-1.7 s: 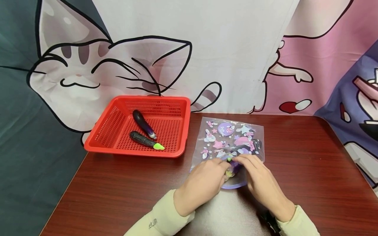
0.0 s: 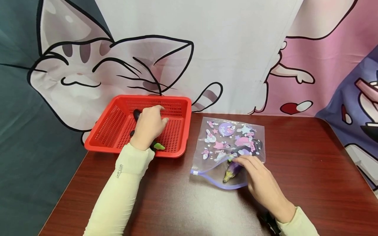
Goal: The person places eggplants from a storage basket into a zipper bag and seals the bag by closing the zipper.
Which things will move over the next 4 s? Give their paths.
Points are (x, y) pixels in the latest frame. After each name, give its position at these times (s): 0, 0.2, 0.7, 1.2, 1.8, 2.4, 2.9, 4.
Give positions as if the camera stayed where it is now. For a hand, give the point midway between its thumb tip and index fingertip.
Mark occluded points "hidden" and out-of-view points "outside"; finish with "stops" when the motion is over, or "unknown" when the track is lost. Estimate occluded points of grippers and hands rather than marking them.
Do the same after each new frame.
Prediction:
left hand: (165, 113) (161, 113) (155, 117) (152, 122) (152, 130) (155, 134) (157, 131) (151, 123)

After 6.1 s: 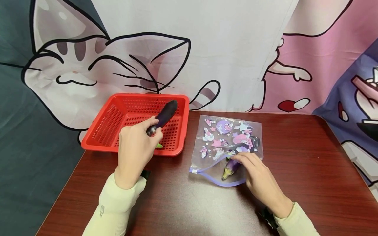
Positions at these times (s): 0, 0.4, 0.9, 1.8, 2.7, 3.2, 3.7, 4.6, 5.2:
dark purple eggplant: (164, 117) (169, 127) (179, 139) (195, 169) (203, 179) (205, 175) (209, 172) (218, 167) (222, 164)
left hand: (157, 124) (162, 138) (167, 155) (178, 189) (191, 194) (198, 191) (204, 188) (216, 180) (222, 180)

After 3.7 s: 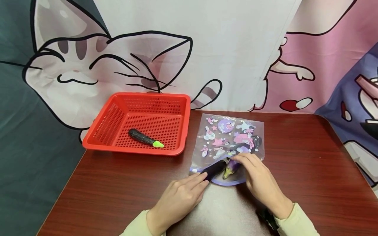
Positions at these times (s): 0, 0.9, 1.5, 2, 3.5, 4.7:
dark purple eggplant: (211, 172) (219, 167) (224, 164) (227, 160) (229, 149) (230, 148)
left hand: (206, 188) (218, 180) (223, 180) (225, 174) (230, 164) (231, 170)

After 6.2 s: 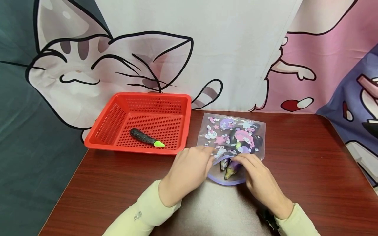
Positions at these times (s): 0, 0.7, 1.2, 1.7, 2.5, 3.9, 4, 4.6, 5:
blackish eggplant with bright green stem: (146, 138) (146, 138) (146, 138) (146, 138) (146, 138) (147, 136) (147, 135) (149, 128) (152, 123)
left hand: (213, 157) (190, 133) (178, 123) (169, 123) (158, 135) (152, 142) (152, 142) (155, 135) (157, 131)

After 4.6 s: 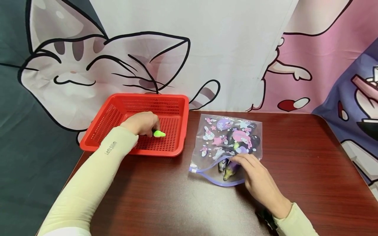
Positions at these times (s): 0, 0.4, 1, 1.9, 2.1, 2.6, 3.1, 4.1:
blackish eggplant with bright green stem: (146, 130) (149, 124) (152, 124) (166, 132) (171, 136) (188, 150) (200, 165) (218, 186)
left hand: (152, 136) (154, 132) (157, 132) (172, 140) (177, 145) (192, 161) (203, 174) (220, 200)

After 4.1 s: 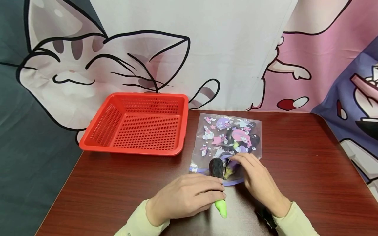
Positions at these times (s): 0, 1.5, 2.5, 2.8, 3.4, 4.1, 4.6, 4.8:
blackish eggplant with bright green stem: (219, 186) (217, 180) (217, 168) (217, 166) (217, 161) (217, 153) (218, 149) (218, 149)
left hand: (220, 199) (221, 190) (223, 186) (222, 182) (219, 176) (222, 173) stops

